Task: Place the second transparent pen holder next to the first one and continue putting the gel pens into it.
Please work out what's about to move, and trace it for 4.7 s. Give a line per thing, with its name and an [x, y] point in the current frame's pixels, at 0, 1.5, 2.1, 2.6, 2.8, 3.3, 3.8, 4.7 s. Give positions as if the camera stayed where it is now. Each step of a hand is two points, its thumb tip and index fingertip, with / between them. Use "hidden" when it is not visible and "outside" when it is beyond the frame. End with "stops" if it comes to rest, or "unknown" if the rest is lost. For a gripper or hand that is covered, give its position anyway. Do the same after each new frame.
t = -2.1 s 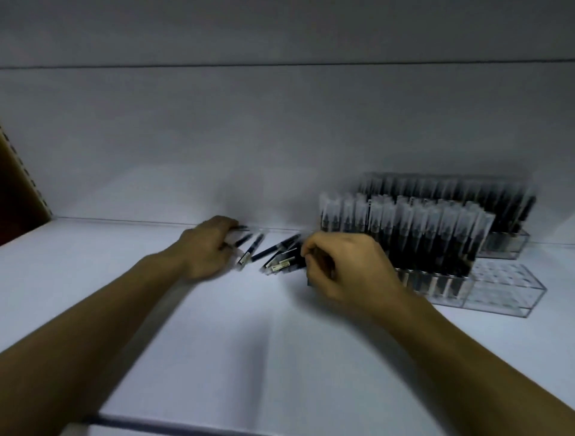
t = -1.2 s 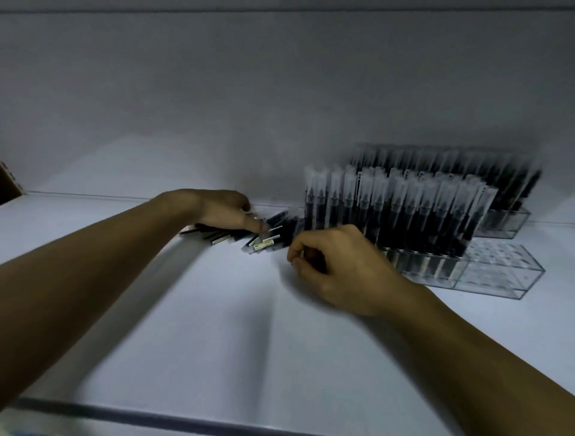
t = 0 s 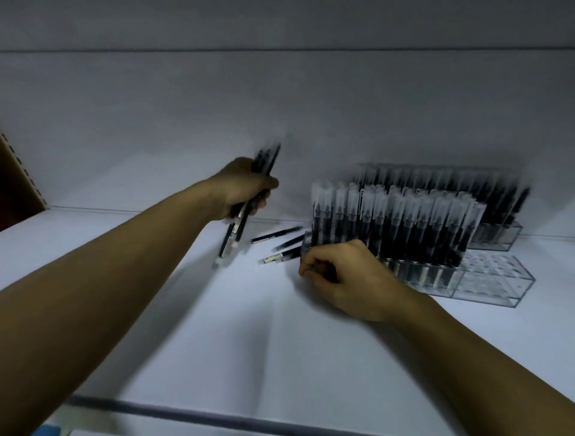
bunch of black gel pens: [249, 200] [391, 264] [389, 263] [394, 262] [393, 265] [396, 262] [393, 263] [388, 258]
black gel pen: hidden [415, 229] [468, 212] [497, 210] [484, 213] [454, 234] hidden hidden
black gel pen: hidden hidden hidden hidden hidden hidden [419, 248] [488, 219]
left hand: [276, 185]/[270, 188] [416, 269]/[432, 262] [414, 262]/[416, 270] [412, 277]/[428, 268] [413, 276]/[431, 266] [419, 274]/[424, 270] [417, 272]/[426, 263] [408, 266]/[414, 276]
right hand: [307, 272]/[304, 278] [438, 204]/[431, 200] [508, 182]/[496, 173] [522, 180]/[520, 172] [496, 187]/[499, 177] [451, 210]/[453, 191] [459, 213]/[454, 214] [508, 196]/[515, 187]

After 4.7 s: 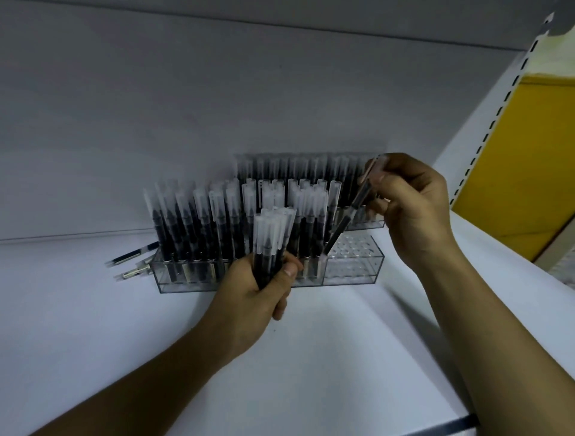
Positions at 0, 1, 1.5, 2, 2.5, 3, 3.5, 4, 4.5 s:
bunch of black gel pens: [269, 259] [271, 260] [271, 265] [273, 266] [270, 265] [268, 265] [260, 266] [268, 261] [262, 254]
black gel pen: [354, 206] [333, 224] hidden hidden hidden hidden hidden hidden hidden
black gel pen: hidden hidden [290, 247] [296, 243] [355, 205] [347, 214] [336, 229] hidden hidden
black gel pen: hidden hidden hidden hidden hidden hidden hidden [294, 249] [314, 240]
left hand: [289, 265]/[297, 274] [285, 275]/[297, 276] [290, 274]/[303, 269] [295, 272]/[304, 266] [291, 272]/[309, 275] [290, 280]/[305, 276] [287, 268]/[302, 250] [293, 264]/[292, 273] [278, 260]/[292, 254]
right hand: [368, 181]/[371, 172] [336, 205]/[337, 178] [328, 203]/[323, 196] [307, 221]/[306, 207] [372, 169]/[380, 161] [351, 183]/[361, 172] [332, 207]/[339, 186] [305, 219]/[304, 207] [342, 187]/[334, 183]

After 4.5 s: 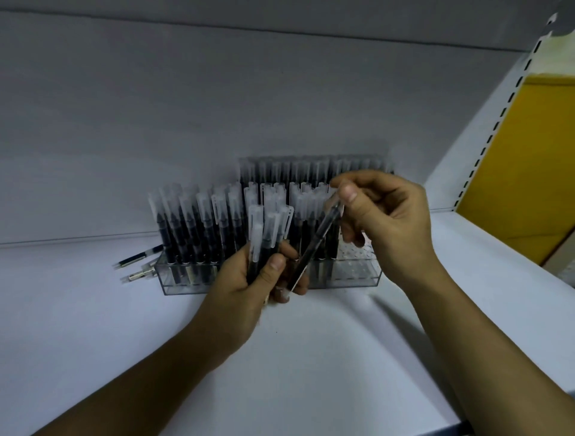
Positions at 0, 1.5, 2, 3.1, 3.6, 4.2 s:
bunch of black gel pens: [263, 256] [276, 263] [270, 265] stops
black gel pen: [314, 243] [344, 222] hidden hidden hidden hidden
black gel pen: hidden hidden [289, 248] [383, 202] [358, 211] [344, 231]
left hand: [279, 262]/[293, 257] [291, 267]/[311, 262] [287, 263]/[297, 284] [280, 269]/[293, 273] stops
right hand: [343, 189]/[334, 186] [346, 193]/[338, 175] [307, 226]/[303, 206] [405, 154]/[403, 157] [366, 174]/[371, 157] [349, 204]/[343, 180]

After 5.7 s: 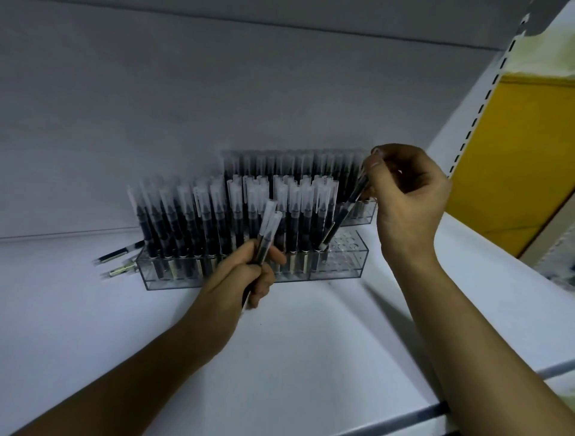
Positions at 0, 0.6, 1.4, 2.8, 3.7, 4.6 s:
bunch of black gel pens: [259, 254] [270, 255] [279, 255] [284, 254] [286, 251] hidden
black gel pen: [349, 202] [335, 219] [328, 222] hidden hidden hidden
black gel pen: hidden hidden hidden [370, 190] [340, 214] hidden
left hand: [259, 273]/[283, 266] [274, 263]/[291, 257] [279, 271]/[292, 256] [273, 275]/[291, 263] [283, 280]/[284, 256] [276, 273]/[294, 252]
right hand: [371, 159]/[372, 155] [335, 187]/[338, 172] [328, 193]/[326, 190] [397, 154]/[392, 139] [355, 182]/[357, 153] [335, 190]/[333, 177]

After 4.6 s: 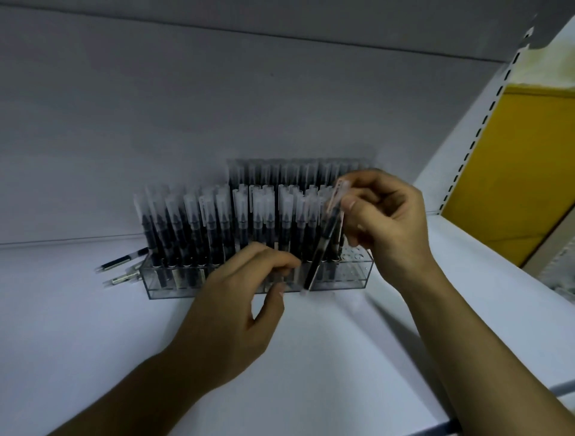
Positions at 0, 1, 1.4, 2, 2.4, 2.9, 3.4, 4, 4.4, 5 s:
clear pen holder: [257, 274] [257, 274] [257, 274] [257, 274] [257, 274] [257, 274] [284, 262] [192, 266] stops
bunch of black gel pens: [127, 268] [127, 268] [127, 268] [127, 268] [160, 254] [170, 249] [99, 250] [169, 270] [165, 259] [176, 261]
black gel pen: [324, 237] [356, 212] [358, 224] hidden hidden hidden hidden hidden hidden hidden
black gel pen: hidden hidden hidden hidden hidden hidden hidden [215, 255] [212, 245] [281, 224]
left hand: [281, 283]/[299, 262] [263, 319]/[294, 269] [280, 302]/[308, 263] [238, 279]/[251, 281] [184, 276]/[174, 242] [174, 255]/[175, 250] [163, 212]/[160, 236] [218, 264]/[236, 254] [216, 258]/[237, 253] [213, 261]/[236, 265]
right hand: [341, 200]/[339, 187] [368, 182]/[364, 168] [364, 190]/[364, 177] [313, 223]/[308, 208] [254, 265]/[243, 251] [269, 265]/[260, 259] [352, 202]/[357, 198] [293, 235]/[291, 209] [223, 228]/[224, 203] [294, 188]/[295, 181]

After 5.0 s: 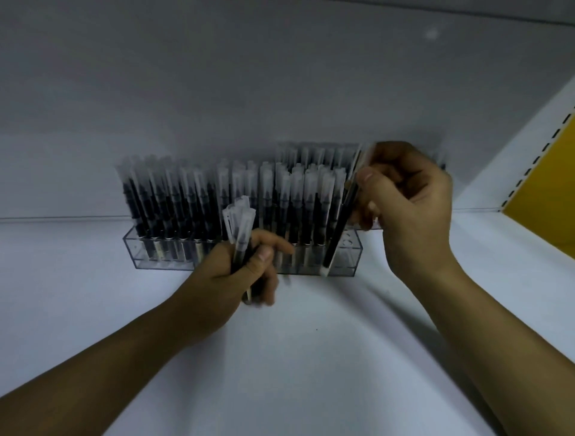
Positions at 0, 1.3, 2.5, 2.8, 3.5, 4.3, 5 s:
bunch of black gel pens: [242, 249] [256, 256] [246, 255] [251, 254] [258, 255] [260, 258] [245, 260]
black gel pen: hidden [282, 248] [318, 210] [365, 198] [361, 197] [350, 211] hidden
left hand: [267, 249]/[289, 254] [272, 263]/[300, 251] [269, 254]/[295, 249] [271, 253]/[294, 250] [273, 259]/[298, 262] [271, 263]/[296, 270] [278, 253]/[292, 267]
right hand: [362, 175]/[366, 167] [340, 202]/[346, 187] [353, 177]/[352, 173] [386, 148]/[385, 149] [369, 165]/[377, 159] [367, 167]/[372, 157] [342, 190]/[345, 173]

